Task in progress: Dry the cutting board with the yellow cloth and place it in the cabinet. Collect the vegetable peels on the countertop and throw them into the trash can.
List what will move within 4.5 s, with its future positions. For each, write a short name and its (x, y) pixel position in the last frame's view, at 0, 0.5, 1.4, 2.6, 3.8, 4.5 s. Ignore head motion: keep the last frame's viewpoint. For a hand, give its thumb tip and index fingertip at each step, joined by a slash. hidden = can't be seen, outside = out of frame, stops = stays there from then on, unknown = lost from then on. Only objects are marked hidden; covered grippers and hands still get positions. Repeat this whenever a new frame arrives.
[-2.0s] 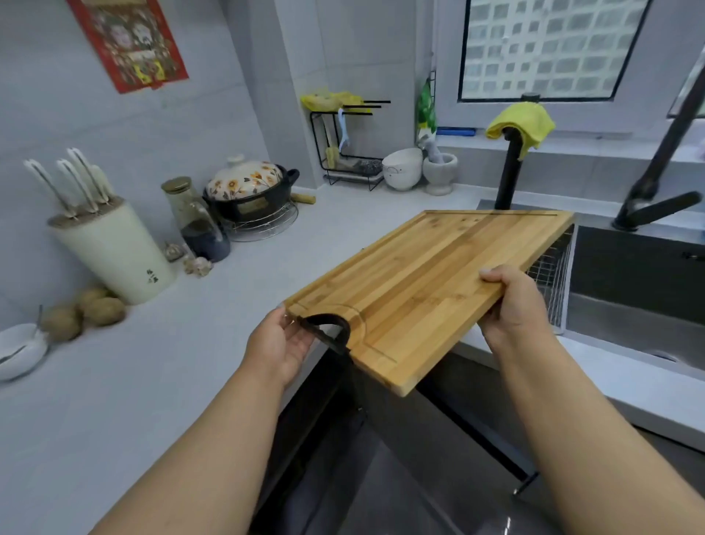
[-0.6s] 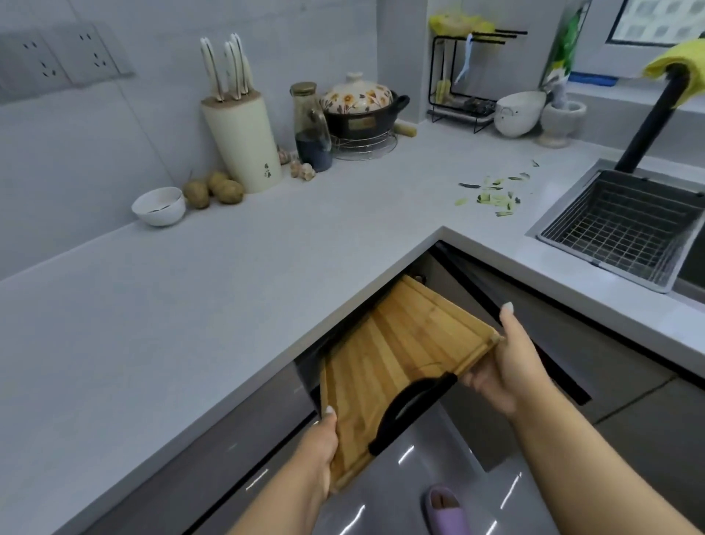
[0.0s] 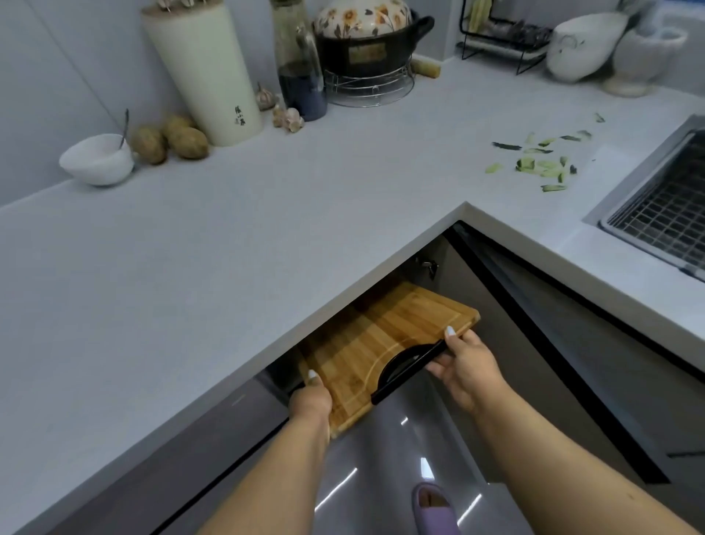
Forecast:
wooden cutting board: (374, 340) (375, 325) (354, 316) (351, 318) hidden hidden
gray cabinet door: (529, 370) (529, 370) (529, 370) (529, 370) (368, 347) (392, 336)
left hand: (310, 366)/(324, 399) (325, 340)/(339, 362) (328, 322)/(334, 337) (414, 321)/(405, 331) (317, 387)/(314, 386) (451, 240)/(458, 243)
right hand: (446, 330)/(436, 323) (430, 312)/(423, 310) (400, 298)/(390, 309) (459, 288)/(456, 313) (360, 288)/(348, 324) (488, 172)/(460, 218)

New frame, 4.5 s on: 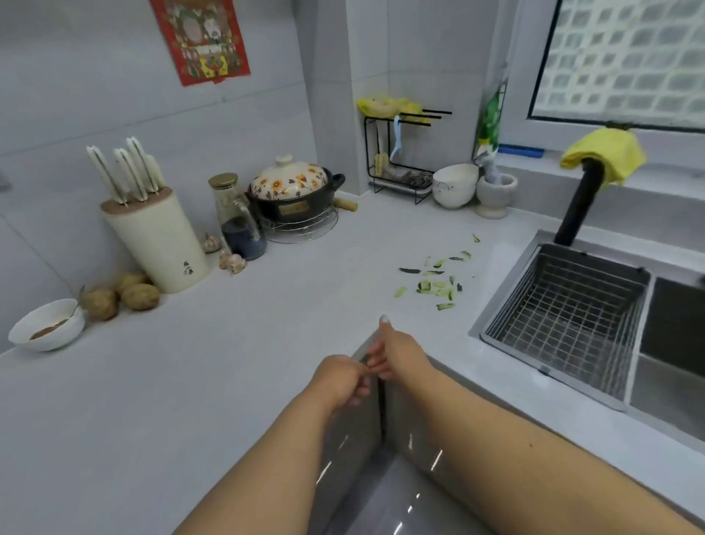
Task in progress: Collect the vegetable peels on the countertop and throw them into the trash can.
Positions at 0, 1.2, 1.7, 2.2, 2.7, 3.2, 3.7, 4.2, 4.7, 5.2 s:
green vegetable peels: (437, 282) (437, 282) (378, 290) (386, 284) (374, 279) (390, 280) (386, 281) (392, 276) (408, 275) (411, 269)
left hand: (362, 375)/(367, 377) (400, 277)/(411, 287) (374, 262)/(387, 270) (378, 254)/(398, 260) (371, 253)/(385, 257) (386, 250)/(401, 255) (383, 251)/(398, 257) (391, 248)/(407, 250) (396, 241)/(420, 251) (408, 244)/(424, 243)
right hand: (382, 315)/(368, 354) (431, 285)/(432, 286) (413, 267)/(416, 265) (388, 245)/(395, 253) (411, 285)/(408, 284) (440, 259)/(449, 258) (426, 261)/(432, 254) (460, 240)/(467, 241) (450, 253)/(456, 251) (475, 235)/(481, 239)

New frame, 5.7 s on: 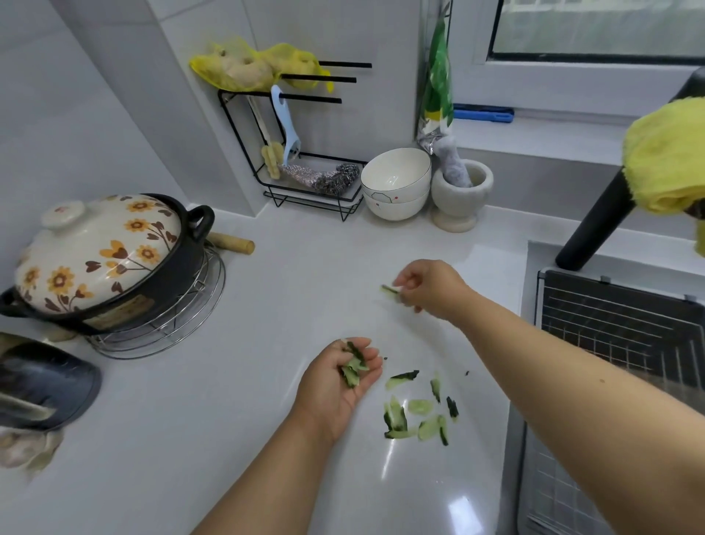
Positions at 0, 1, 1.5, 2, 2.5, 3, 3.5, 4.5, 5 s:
green vegetable peels: (354, 365) (335, 390) (348, 396) (344, 401) (346, 393) (344, 400) (351, 398) (360, 392) (358, 401)
left hand: (351, 359)/(371, 347) (309, 363)/(349, 365) (320, 367)/(364, 373) (318, 372)/(359, 375) (317, 364)/(360, 368) (320, 370)/(359, 376) (324, 368)/(364, 372) (335, 359)/(373, 364) (333, 370)/(370, 376)
right hand: (403, 295)/(399, 290) (387, 344)/(386, 352) (392, 358)/(390, 352) (366, 361)/(367, 366) (405, 344)/(398, 341) (407, 379)/(404, 378) (410, 354)/(410, 355) (397, 341)/(391, 344) (449, 391)/(437, 382)

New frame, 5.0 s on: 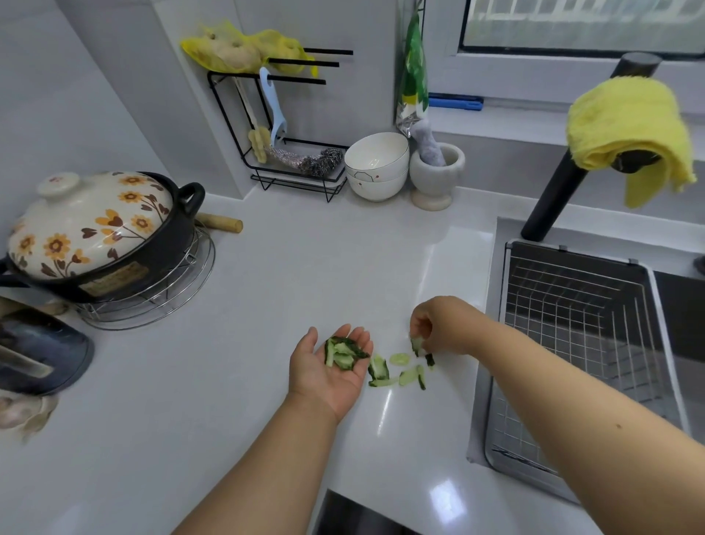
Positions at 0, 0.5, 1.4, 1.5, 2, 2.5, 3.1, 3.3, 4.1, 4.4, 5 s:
green vegetable peels: (344, 353) (372, 353) (365, 365) (362, 364) (328, 374) (335, 371) (313, 374) (310, 372) (315, 363) (345, 354) (358, 360)
left hand: (321, 326)/(355, 330) (354, 325)/(386, 330) (350, 336)/(377, 341) (348, 337)/(375, 339) (311, 346)/(339, 347) (323, 348)/(354, 342) (292, 351)/(323, 348) (289, 348)/(320, 345) (295, 338)/(326, 337) (325, 325)/(357, 328) (342, 329)/(373, 335)
right hand: (426, 345)/(415, 337) (385, 323)/(379, 327) (377, 343)/(379, 347) (376, 326)/(378, 332) (380, 362)/(390, 364) (341, 372)/(336, 354) (379, 337)/(381, 339) (362, 336)/(366, 334) (356, 338)/(357, 339) (397, 312)/(400, 316) (425, 380)/(425, 380)

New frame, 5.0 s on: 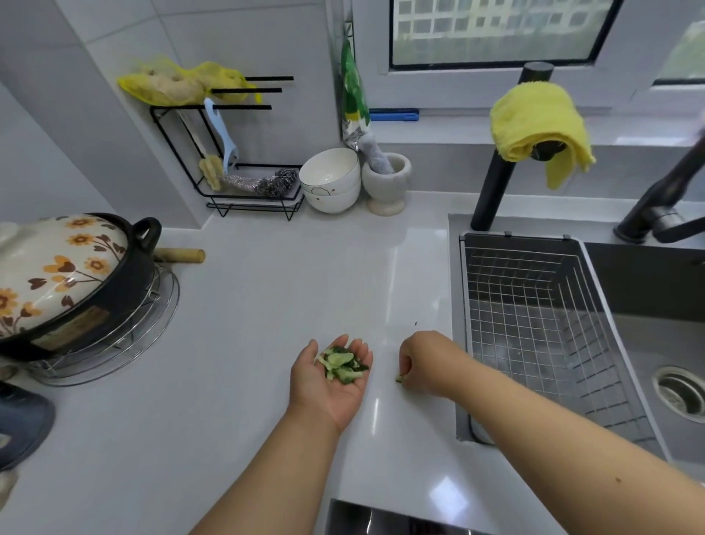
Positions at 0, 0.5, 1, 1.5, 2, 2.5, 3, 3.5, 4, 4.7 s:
green vegetable peels: (342, 365) (363, 352) (359, 360) (373, 361) (374, 367) (376, 365) (397, 357) (440, 374) (589, 405) outside
left hand: (321, 338)/(352, 339) (344, 328)/(373, 327) (338, 333)/(369, 333) (352, 334)/(384, 335) (353, 338)/(385, 339) (352, 336)/(384, 336) (372, 321)/(409, 323) (413, 330)/(456, 340) (535, 344)/(595, 369) outside
right hand: (407, 373)/(407, 373) (412, 304)/(411, 306) (417, 321)/(416, 321) (403, 299)/(405, 306) (433, 342)/(415, 316) (410, 330)/(387, 319) (403, 337)/(401, 335) (504, 345)/(468, 325) (660, 376)/(624, 359) outside

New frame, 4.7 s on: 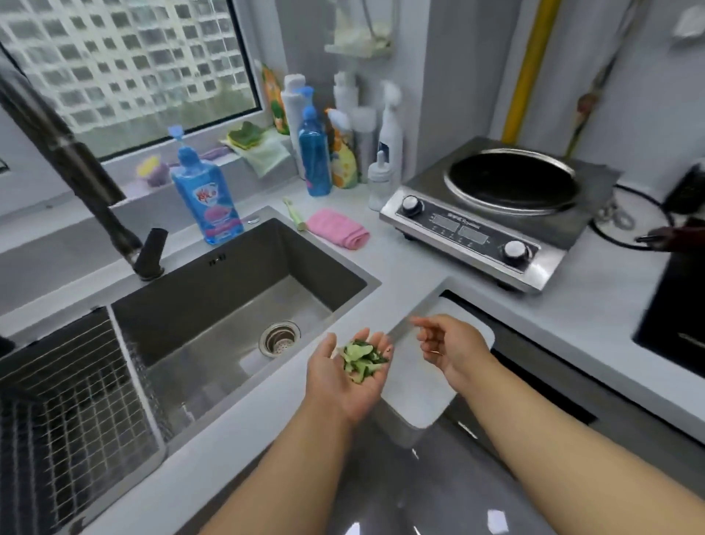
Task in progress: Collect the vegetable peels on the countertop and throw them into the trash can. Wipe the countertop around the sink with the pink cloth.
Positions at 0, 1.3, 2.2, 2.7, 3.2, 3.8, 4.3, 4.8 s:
green vegetable peels: (362, 361) (399, 368) (443, 368) (443, 368) hidden hidden hidden hidden
white trash can lid: (424, 370) (482, 408) (490, 413) (485, 405) (445, 364) (421, 344) (421, 344) hidden
left hand: (340, 334)/(374, 334) (383, 347)/(409, 353) (436, 354)/(426, 364) (420, 345)/(412, 362) (404, 345)/(411, 339) (350, 303)/(368, 309) (295, 270)/(308, 271) (299, 216)/(300, 214)
right hand: (423, 322)/(407, 323) (521, 444)/(516, 435) (532, 448)/(528, 440) (529, 439)/(525, 433) (477, 391)/(477, 395) (450, 332)/(451, 325) (367, 265)/(364, 263) (346, 214)/(350, 215)

